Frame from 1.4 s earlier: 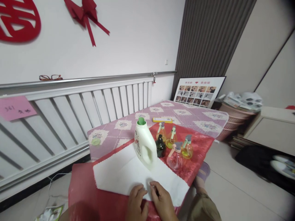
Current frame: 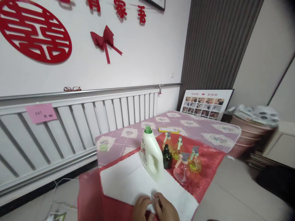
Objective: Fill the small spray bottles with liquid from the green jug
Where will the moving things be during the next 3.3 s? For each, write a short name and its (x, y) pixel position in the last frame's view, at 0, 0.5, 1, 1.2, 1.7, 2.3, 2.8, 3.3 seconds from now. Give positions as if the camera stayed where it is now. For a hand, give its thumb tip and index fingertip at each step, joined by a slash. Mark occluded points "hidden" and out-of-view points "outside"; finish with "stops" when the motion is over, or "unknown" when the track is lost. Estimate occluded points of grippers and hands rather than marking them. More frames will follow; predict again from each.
pale green jug: (152, 153) (152, 153) (152, 153) (152, 153) (152, 153) (152, 150) (148, 168) (147, 165)
left hand: (149, 215)/(152, 201) (138, 159)/(132, 144) (136, 155)/(132, 140) (138, 173)/(139, 158) (145, 196)/(149, 188) (141, 197)/(145, 189) (138, 193)/(138, 184) (139, 194)/(139, 186)
right hand: (156, 199)/(152, 197) (156, 161)/(157, 146) (156, 158)/(155, 142) (163, 171)/(160, 157) (167, 176)/(167, 167) (155, 164)/(155, 158) (153, 189)/(152, 182) unknown

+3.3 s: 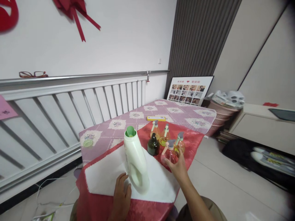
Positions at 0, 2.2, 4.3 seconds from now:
clear pink spray bottle: hidden (109, 203) (100, 174)
grey and pink spray head: hidden (118, 176) (153, 151)
left hand: (127, 184)/(128, 176) (106, 208)/(118, 196) (94, 177)/(97, 167)

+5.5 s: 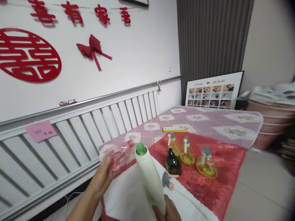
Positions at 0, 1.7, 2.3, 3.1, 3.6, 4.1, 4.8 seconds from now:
clear pink spray bottle: (118, 156) (119, 148) (119, 146) stops
left hand: (113, 154)/(116, 149) (113, 144)/(111, 138) (113, 142)/(111, 135) (113, 141)/(110, 133) stops

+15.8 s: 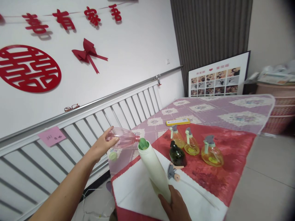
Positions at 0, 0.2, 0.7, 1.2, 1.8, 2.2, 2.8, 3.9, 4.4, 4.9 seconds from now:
clear pink spray bottle: (123, 138) (123, 137) (123, 137) (124, 136) (124, 136) (124, 135) (125, 133) (133, 127) (131, 129) (121, 149)
left hand: (119, 136)/(113, 127) (119, 136)/(113, 126) (119, 136)/(113, 126) (119, 135)/(113, 125) (120, 135)/(114, 124) (120, 135)/(114, 123) (123, 132)/(116, 120) (136, 132)/(132, 111) (131, 136)/(127, 115) (119, 151)/(114, 140)

